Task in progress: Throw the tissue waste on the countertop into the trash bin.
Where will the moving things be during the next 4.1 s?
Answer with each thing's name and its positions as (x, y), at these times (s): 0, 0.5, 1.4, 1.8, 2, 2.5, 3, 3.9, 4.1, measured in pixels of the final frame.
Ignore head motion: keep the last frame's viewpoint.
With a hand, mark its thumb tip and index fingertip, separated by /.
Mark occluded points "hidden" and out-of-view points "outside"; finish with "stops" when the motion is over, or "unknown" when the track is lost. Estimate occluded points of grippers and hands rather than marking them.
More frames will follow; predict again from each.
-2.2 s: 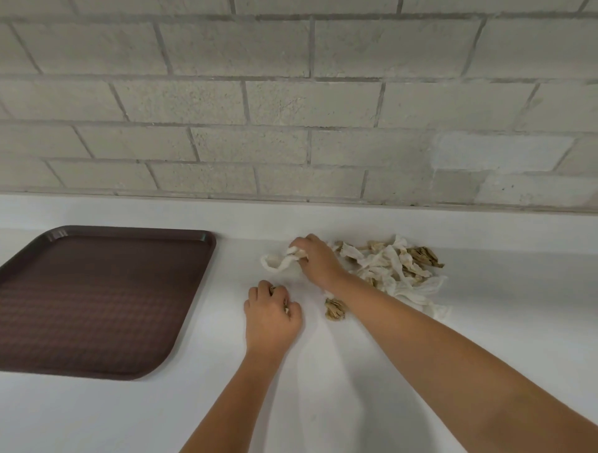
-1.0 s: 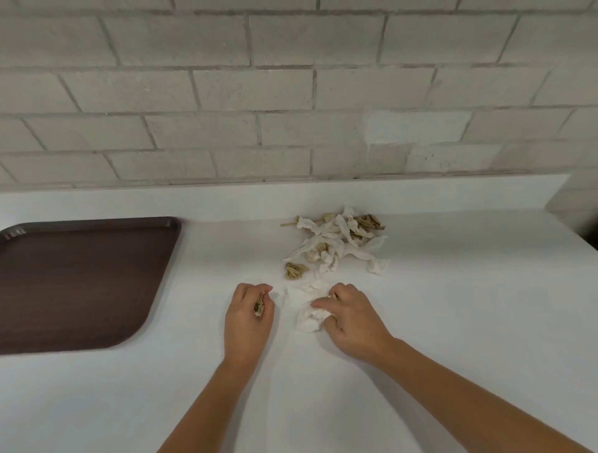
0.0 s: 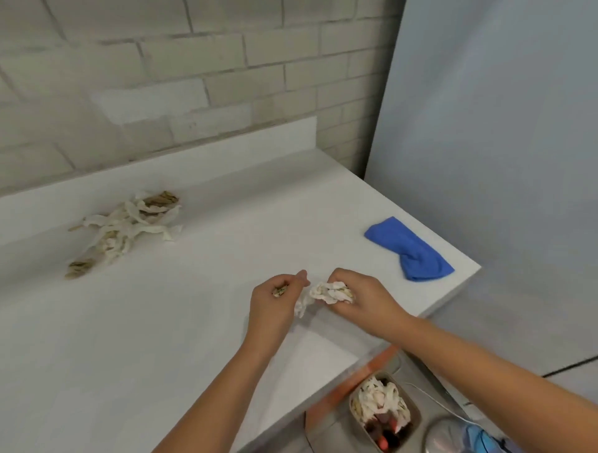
small crumpled brown paper scrap: (279, 290) (447, 346) hidden hidden hidden hidden hidden hidden hidden
crumpled white tissue: (330, 293) (501, 361) (418, 412) (401, 414) (399, 416) (394, 407) (406, 417) hidden hidden
left hand: (304, 272)/(311, 282) (477, 342)/(479, 354) (397, 384)/(396, 393) (381, 401)/(390, 398) (365, 417)/(379, 409) (369, 412)/(378, 402) (385, 404)/(389, 397) (510, 292)/(515, 287) (460, 238)/(464, 232)
right hand: (321, 300)/(331, 299) (491, 361)/(470, 342) (418, 410)/(411, 402) (408, 418)/(398, 396) (414, 437)/(406, 422) (402, 427)/(398, 420) (418, 420)/(402, 409) (520, 278)/(511, 264) (483, 242)/(471, 226)

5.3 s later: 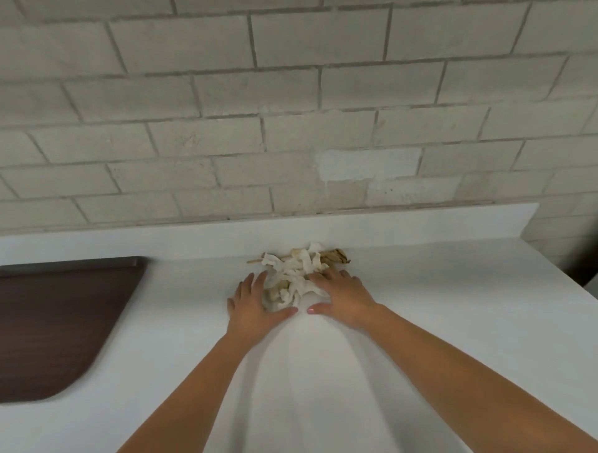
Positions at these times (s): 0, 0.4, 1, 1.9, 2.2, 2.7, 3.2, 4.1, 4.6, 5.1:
tissue bunch with wooden stick: (282, 282) (280, 271) (282, 275) (282, 260) (284, 263) (283, 266) (289, 283) hidden outside outside
tissue bunch with brown paper: (321, 262) (321, 261) (304, 258) (309, 262) (312, 265) (326, 261) (352, 294) hidden outside outside
left hand: (298, 308)/(264, 271) (294, 287)/(287, 282) (285, 298)/(292, 292) (286, 267)/(278, 257) (285, 275)/(278, 270) (281, 277)/(278, 271) (297, 276)/(299, 276) outside outside outside
right hand: (309, 308)/(310, 274) (335, 272)/(327, 264) (300, 269)/(306, 260) (310, 270)/(313, 265) (316, 271)/(317, 265) (325, 268)/(325, 262) (348, 294)/(344, 299) outside outside outside

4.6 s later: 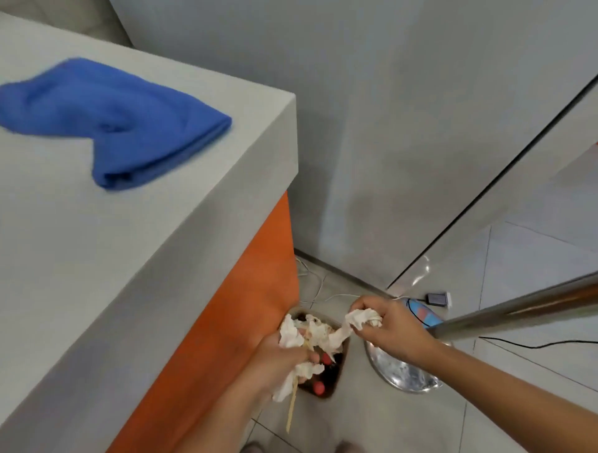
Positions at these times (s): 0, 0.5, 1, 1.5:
tissue bunch with wooden stick: (294, 357) (296, 336) (299, 339) (294, 332)
tissue bunch with brown paper: (363, 320) (335, 326) (318, 346) (315, 347)
left hand: (316, 363)/(319, 352) (302, 321)/(304, 326) (298, 339)/(297, 320) (303, 349)/(302, 330)
right hand: (351, 328)/(348, 319) (326, 327)/(332, 330) (326, 350)/(318, 343) (321, 347)/(317, 335)

